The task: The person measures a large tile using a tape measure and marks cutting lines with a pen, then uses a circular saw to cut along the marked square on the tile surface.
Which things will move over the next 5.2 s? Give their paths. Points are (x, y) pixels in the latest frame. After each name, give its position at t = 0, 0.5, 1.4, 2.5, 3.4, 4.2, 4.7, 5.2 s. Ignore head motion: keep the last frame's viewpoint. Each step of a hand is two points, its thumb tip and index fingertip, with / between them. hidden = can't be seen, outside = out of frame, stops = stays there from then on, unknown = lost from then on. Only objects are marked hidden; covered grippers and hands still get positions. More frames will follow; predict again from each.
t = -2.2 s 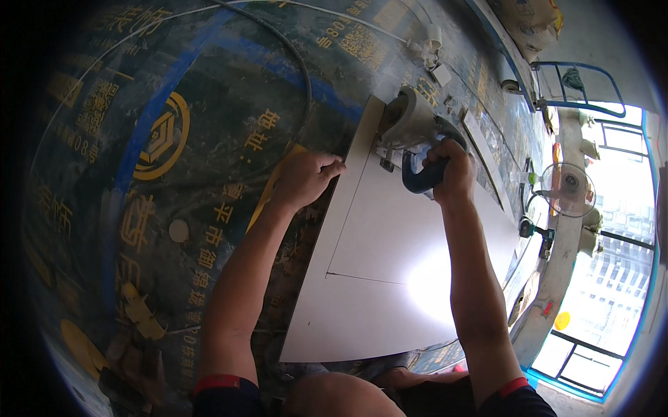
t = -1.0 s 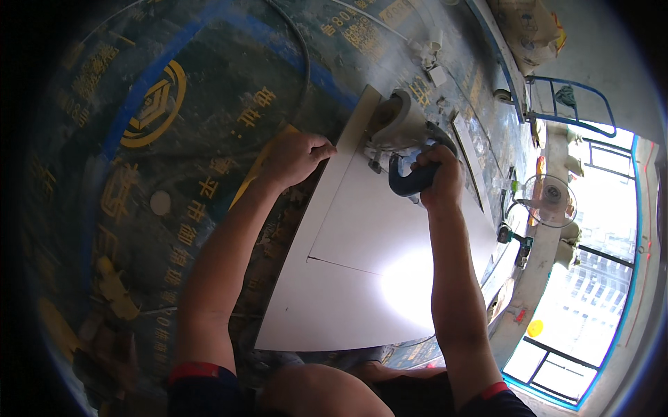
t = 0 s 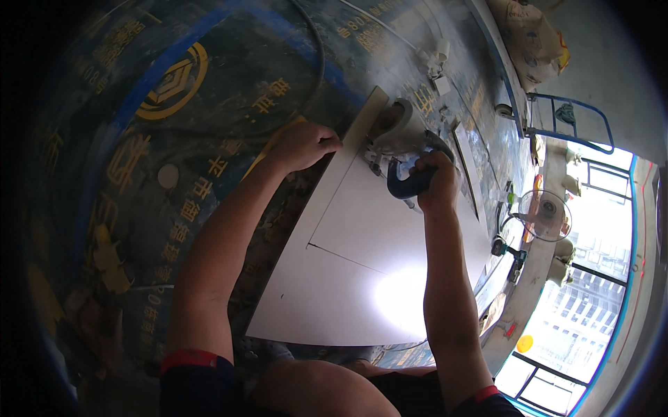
grey circular saw with blue handle: (404, 141) (403, 144) (400, 150) (396, 161) (392, 168) (388, 172) (387, 175) (386, 181)
left hand: (342, 145)/(337, 144) (341, 145)/(335, 147) (340, 144)/(335, 145) (330, 162)/(318, 169) (321, 182)/(312, 185) stops
right hand: (431, 155)/(428, 153) (430, 158)/(427, 154) (426, 166)/(421, 165) (425, 174)/(422, 172) (421, 181)/(419, 175) (417, 187)/(413, 182) (417, 191)/(415, 186) (416, 198)/(413, 195)

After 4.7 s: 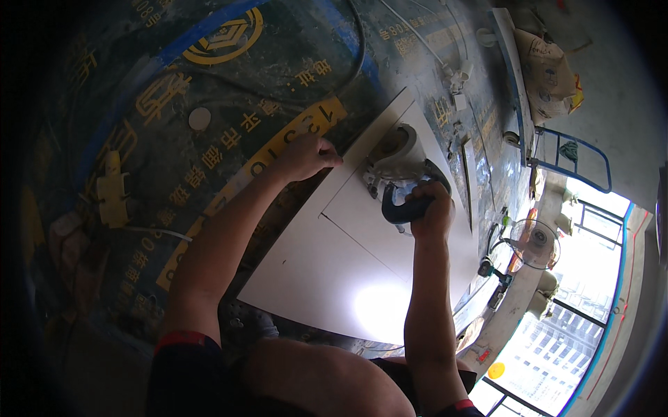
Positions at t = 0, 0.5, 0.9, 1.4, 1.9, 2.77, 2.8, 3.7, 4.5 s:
grey circular saw with blue handle: (402, 167) (400, 171) (399, 174) (397, 177) (395, 179) (391, 185) (391, 186) (386, 192) (382, 197)
right hand: (427, 186)/(425, 181) (425, 192)/(423, 189) (424, 195)/(423, 189) (423, 196)/(422, 192) (421, 199)/(418, 196) (417, 207)/(414, 202) (417, 208)/(414, 202) (414, 216)/(411, 209) (409, 221)/(409, 215)

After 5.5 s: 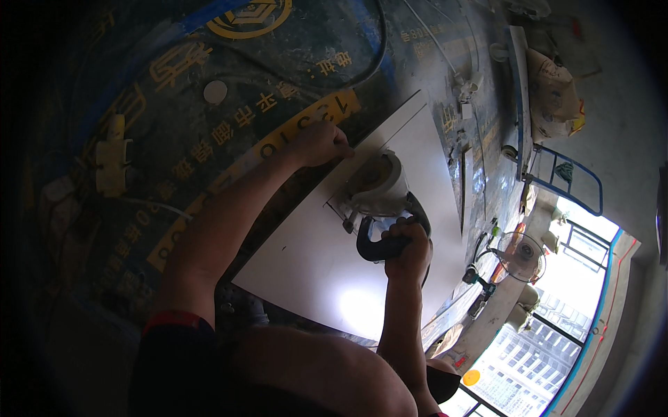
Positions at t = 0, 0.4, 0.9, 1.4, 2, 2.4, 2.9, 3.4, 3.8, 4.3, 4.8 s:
grey circular saw with blue handle: (382, 199) (380, 200) (377, 203) (375, 205) (372, 208) (369, 210) (366, 212) (363, 213) (362, 214) (361, 221) (478, 257)
left hand: (351, 153)/(344, 151) (352, 154)/(344, 151) (353, 153)/(345, 151) (353, 154)/(344, 152) (354, 154)/(344, 152) (354, 154)/(344, 151) (354, 155)/(345, 151) (354, 155)/(345, 151) (354, 155)/(345, 151) (353, 155)/(344, 151) (346, 166)/(332, 170)
right hand: (407, 226)/(404, 221) (405, 228)/(402, 222) (401, 233)/(399, 226) (397, 236)/(397, 228) (395, 240)/(392, 234) (392, 241)/(391, 235) (388, 245)/(387, 239) (385, 247)/(384, 241) (384, 248)/(382, 241) (375, 256)/(376, 256) (495, 284)/(495, 277)

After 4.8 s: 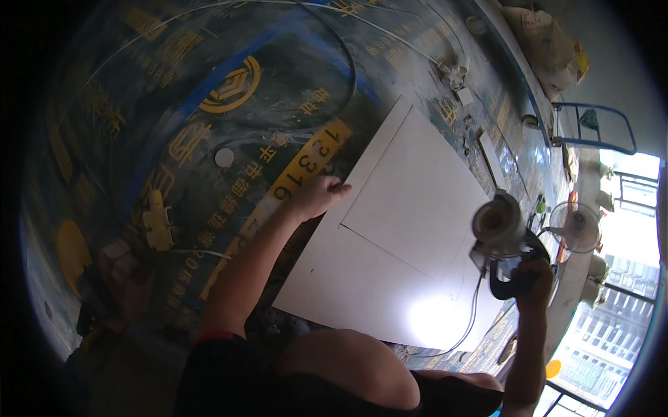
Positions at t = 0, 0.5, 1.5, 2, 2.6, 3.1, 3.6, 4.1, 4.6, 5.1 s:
grey circular saw with blue handle: (506, 239) (511, 263) (505, 218) (500, 214) (498, 212) stops
left hand: (349, 188)/(341, 195) (316, 223)/(310, 201) (335, 173)/(328, 171) (330, 172)/(321, 170) (323, 168)/(312, 167) (327, 169)/(316, 167) stops
right hand: (531, 263)/(529, 256) (529, 279)/(527, 275) (512, 232)/(510, 231) (507, 227)/(506, 226) (506, 223)/(505, 222) stops

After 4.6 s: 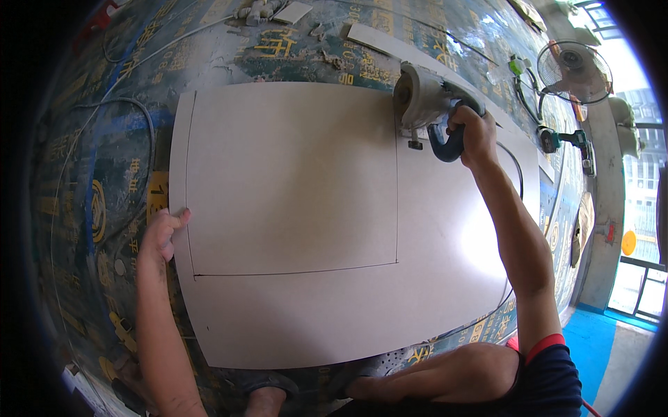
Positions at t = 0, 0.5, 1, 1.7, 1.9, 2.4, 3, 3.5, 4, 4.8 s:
grey circular saw with blue handle: (430, 104) (430, 102) (430, 101) (426, 103) (427, 105) (427, 109) (426, 116) (426, 121) (427, 126) (429, 133)
right hand: (457, 114)/(455, 115) (458, 112)/(454, 113) (456, 109)/(455, 111) (454, 108)/(453, 109) (456, 109)/(454, 111) (457, 112)/(454, 116) (460, 121)/(457, 122) (460, 126)/(457, 128) (459, 129)/(457, 132) (464, 139)/(461, 136)

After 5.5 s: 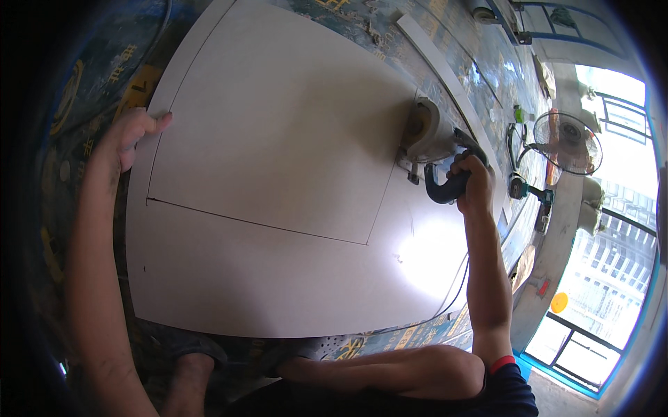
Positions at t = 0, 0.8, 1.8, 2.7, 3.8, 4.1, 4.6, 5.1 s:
grey circular saw with blue handle: (433, 144) (433, 150) (432, 157) (437, 163) (439, 166) (440, 167) (444, 164) (447, 165)
left hand: (167, 117)/(164, 126) (168, 118)/(163, 122) (170, 109)/(162, 116) (174, 95)/(166, 109) (184, 76)/(172, 96) (187, 68)/(179, 89) (193, 52)/(185, 75) (193, 43)/(187, 61)
right hand: (464, 162)/(460, 159) (465, 168)/(460, 165) (464, 176)/(462, 171) (469, 184)/(465, 181) (475, 186)/(472, 184) (478, 188)/(475, 183) (482, 186)/(479, 181) (485, 186)/(480, 181)

